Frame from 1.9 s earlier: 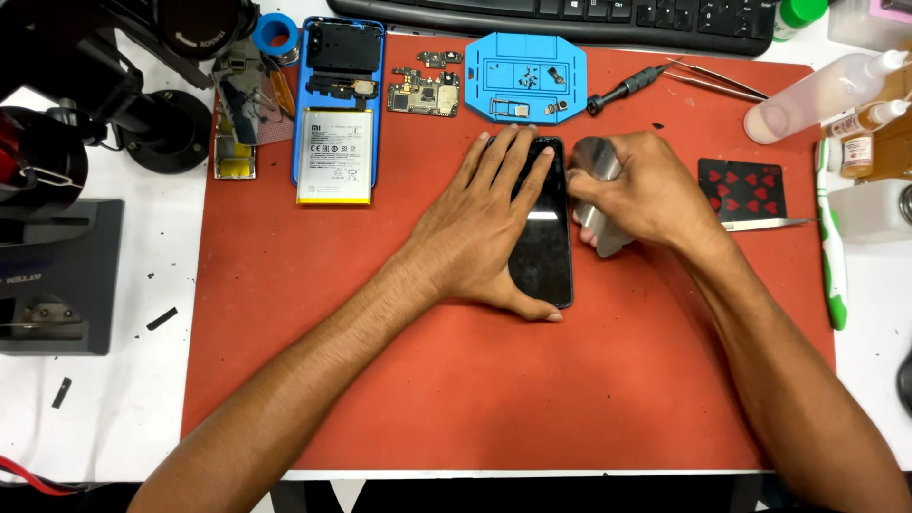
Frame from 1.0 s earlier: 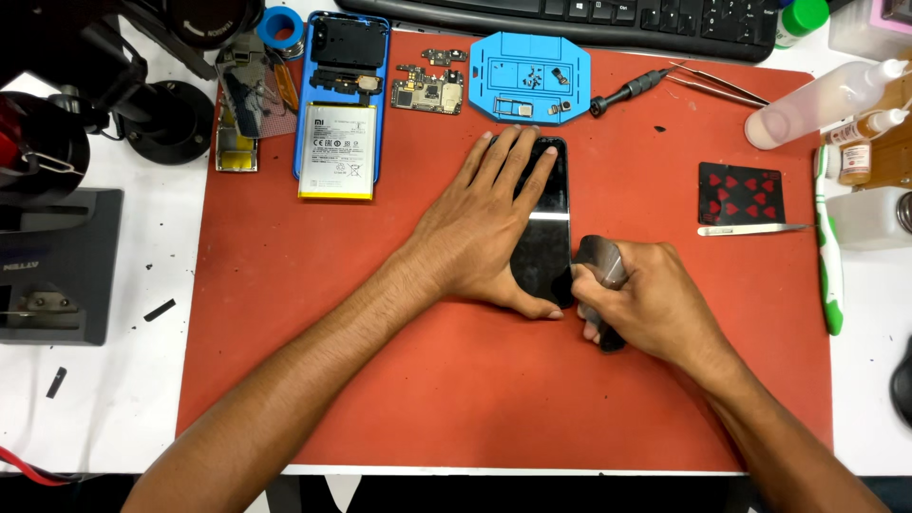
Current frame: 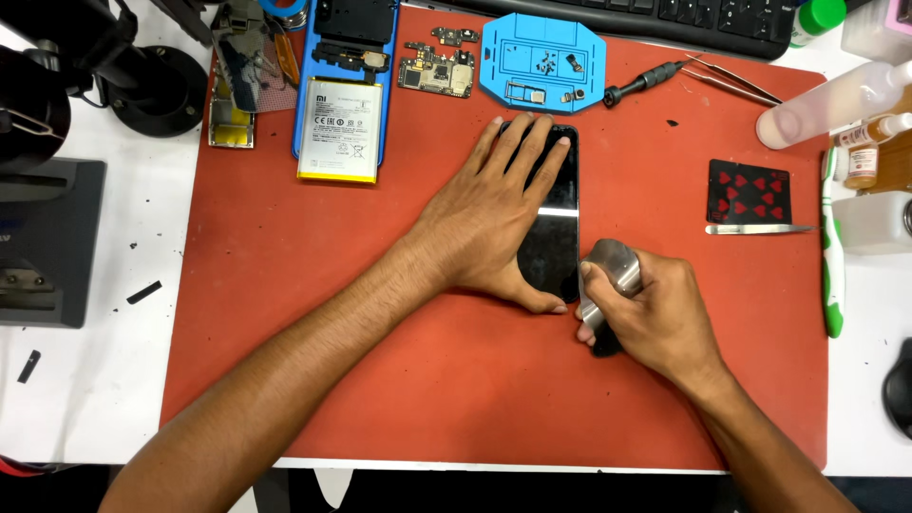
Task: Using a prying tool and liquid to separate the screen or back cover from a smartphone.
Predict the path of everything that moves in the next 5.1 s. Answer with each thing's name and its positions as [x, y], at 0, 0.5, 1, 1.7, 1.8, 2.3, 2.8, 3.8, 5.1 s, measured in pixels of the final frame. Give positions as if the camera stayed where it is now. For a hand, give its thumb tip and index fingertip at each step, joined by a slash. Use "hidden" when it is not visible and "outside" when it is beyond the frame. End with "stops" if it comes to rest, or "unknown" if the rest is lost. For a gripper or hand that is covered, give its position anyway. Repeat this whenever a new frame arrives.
flat metal prying tool: [607, 292] [609, 256] [614, 280] [615, 282] [615, 281] [609, 254] [609, 215] [613, 223] [608, 169]
right hand: [583, 265]/[590, 304] [584, 226]/[586, 257] [585, 256]/[595, 285] [586, 259]/[594, 284] [586, 258]/[592, 283] [586, 229]/[596, 263] [588, 187]/[597, 219] [582, 196]/[596, 224] [585, 138]/[595, 174]

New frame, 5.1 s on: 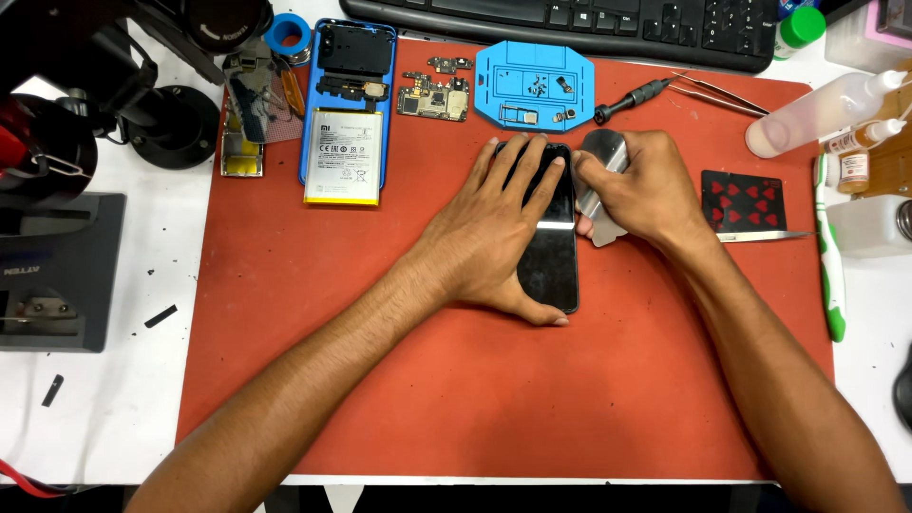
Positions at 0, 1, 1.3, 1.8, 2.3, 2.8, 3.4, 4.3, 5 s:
flat metal prying tool: [601, 185] [599, 172] [603, 164] [606, 163] [606, 172] [601, 189] [598, 262] [607, 327] [614, 308]
left hand: [564, 326]/[561, 161] [547, 326]/[560, 165] [543, 332]/[561, 168] [544, 329]/[561, 171] [550, 328]/[563, 169] [549, 328]/[562, 169] [550, 328]/[562, 171] [554, 324]/[567, 167] [551, 330]/[598, 203]
right hand: [577, 156]/[589, 190] [572, 142]/[590, 176] [566, 138]/[583, 170] [576, 131]/[584, 165] [575, 144]/[583, 175] [573, 166]/[584, 193] [572, 243]/[594, 270] [584, 303]/[589, 335] [587, 276]/[587, 320]

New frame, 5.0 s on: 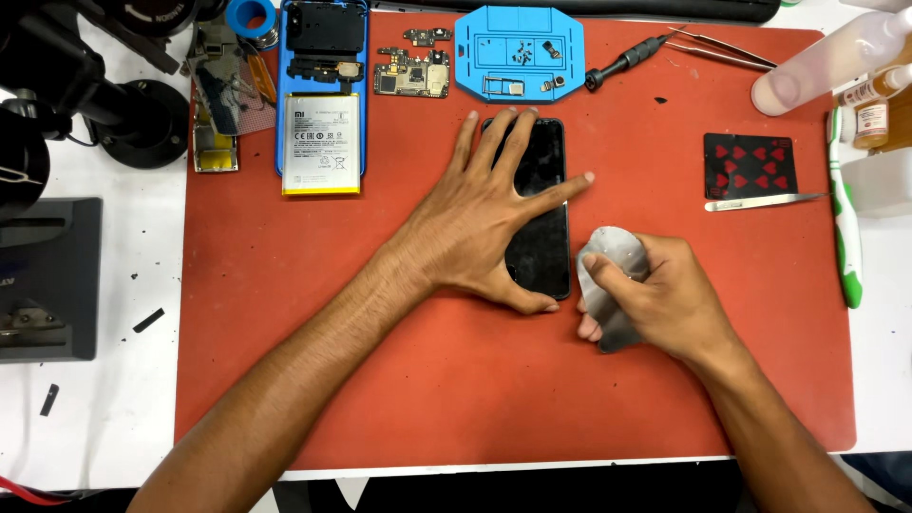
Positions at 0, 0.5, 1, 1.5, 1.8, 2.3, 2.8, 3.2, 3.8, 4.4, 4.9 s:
flat metal prying tool: [613, 286] [612, 298] [606, 306] [613, 295] [610, 305] [611, 308] [605, 304] [602, 291] [599, 259] [593, 229] [589, 188]
left hand: [549, 313]/[592, 176] [543, 338]/[580, 202] [544, 340]/[583, 203] [547, 329]/[573, 203] [562, 322]/[574, 198] [564, 321]/[573, 196] [575, 321]/[564, 150] [576, 323]/[564, 140] [578, 322]/[561, 139] [571, 323]/[556, 138] [570, 323]/[550, 147]
right hand: [584, 255]/[586, 300] [577, 276]/[586, 307] [572, 296]/[582, 320] [579, 268]/[586, 297] [578, 280]/[588, 310] [582, 286]/[584, 306] [581, 281]/[586, 306] [577, 265]/[582, 293] [581, 230]/[596, 263] [575, 194]/[591, 236] [571, 151]/[588, 196]

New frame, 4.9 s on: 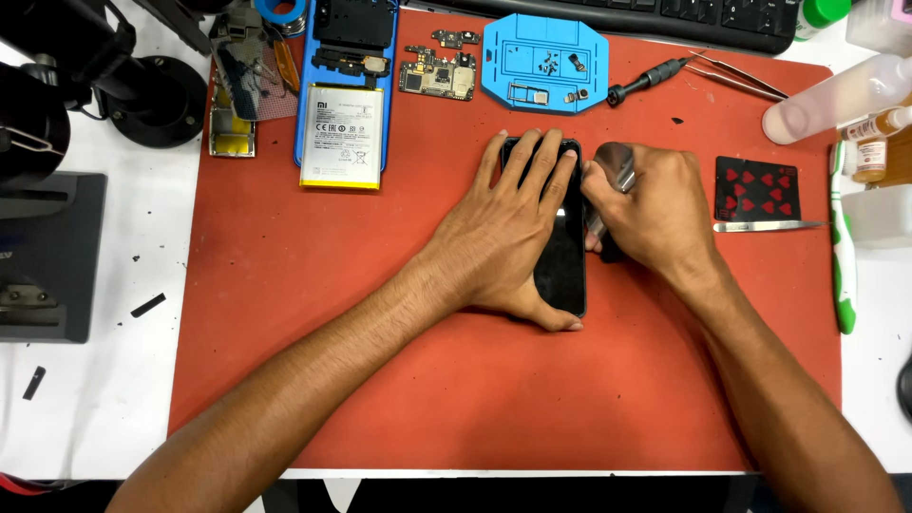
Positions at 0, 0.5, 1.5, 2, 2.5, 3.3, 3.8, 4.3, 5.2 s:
black smartphone: [547, 228] [548, 229] [550, 228] [550, 227] [544, 228] [542, 203] [521, 194] stops
flat metal prying tool: [608, 198] [609, 163] [640, 177] [631, 180] [670, 150] [698, 140] [650, 187] [646, 189] [641, 186]
left hand: [580, 329]/[574, 154] [579, 329]/[572, 154] [598, 207]/[589, 156] [563, 153]/[530, 180] [529, 286]/[593, 268] [543, 244]/[543, 168] [570, 237]/[565, 161] [566, 238]/[574, 173] [568, 235]/[574, 172]
right hand: [593, 160]/[607, 205] [591, 126]/[599, 170] [612, 166]/[620, 178] [598, 175]/[597, 177] [648, 119]/[658, 132] [684, 96]/[688, 123] [622, 150]/[622, 172] [610, 163]/[621, 183] [608, 168]/[619, 178]

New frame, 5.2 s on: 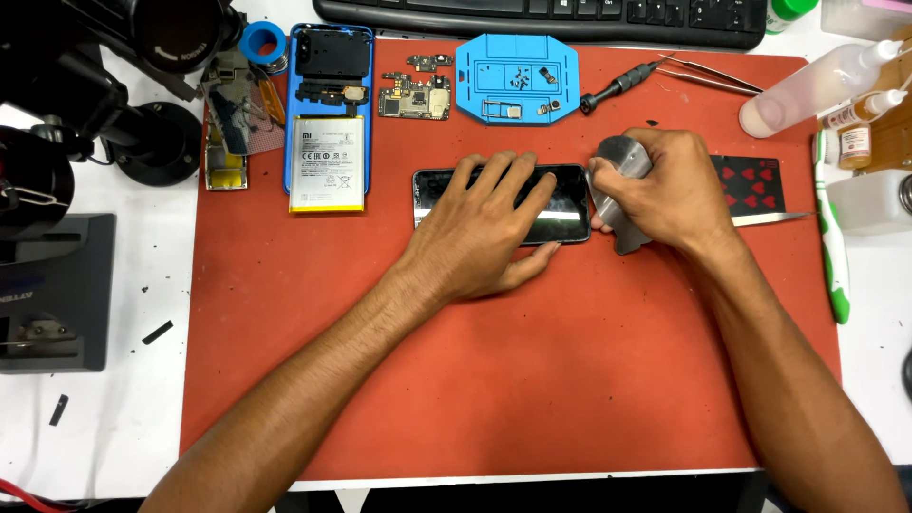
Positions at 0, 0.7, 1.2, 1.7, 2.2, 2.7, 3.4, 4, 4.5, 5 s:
flat metal prying tool: [620, 191] [612, 203] [620, 204] [616, 198] [617, 187] [617, 189] [625, 242] [625, 220] [623, 199] [616, 195]
right hand: [586, 175]/[598, 184] [580, 182]/[589, 175] [600, 186]/[603, 213] [600, 176]/[606, 196] [593, 161]/[614, 183] [592, 164]/[600, 185] [594, 218]/[608, 244] [598, 196]/[601, 220] [601, 174]/[602, 205] [590, 173]/[603, 198]

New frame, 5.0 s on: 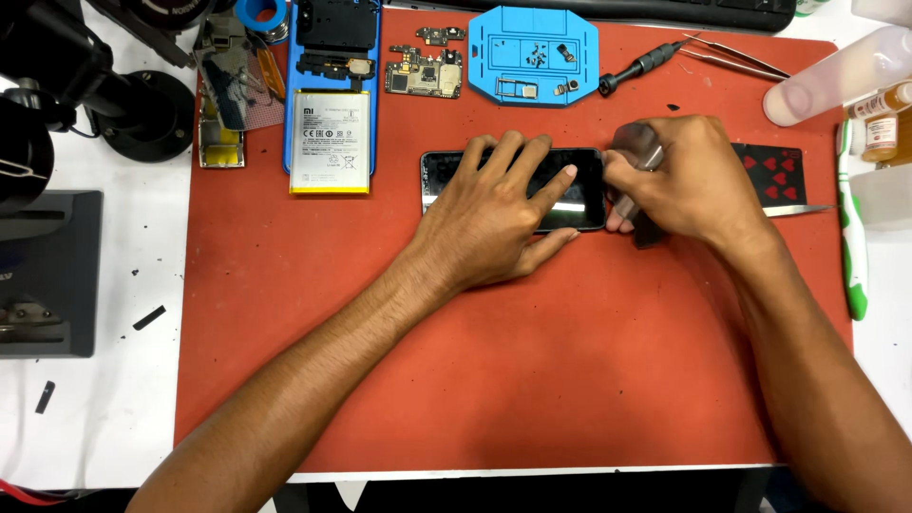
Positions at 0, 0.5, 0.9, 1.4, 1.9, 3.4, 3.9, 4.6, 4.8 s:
flat metal prying tool: [634, 181] [640, 212] [651, 208] [639, 181] [636, 179] [646, 224] [642, 224] [640, 229] [637, 230]
right hand: [607, 157]/[620, 184] [611, 193]/[633, 224] [628, 177]/[630, 214] [607, 153]/[621, 184] [606, 152]/[609, 170] [619, 196]/[618, 223] [617, 201]/[619, 225] [615, 208]/[643, 242] [611, 204]/[636, 239]

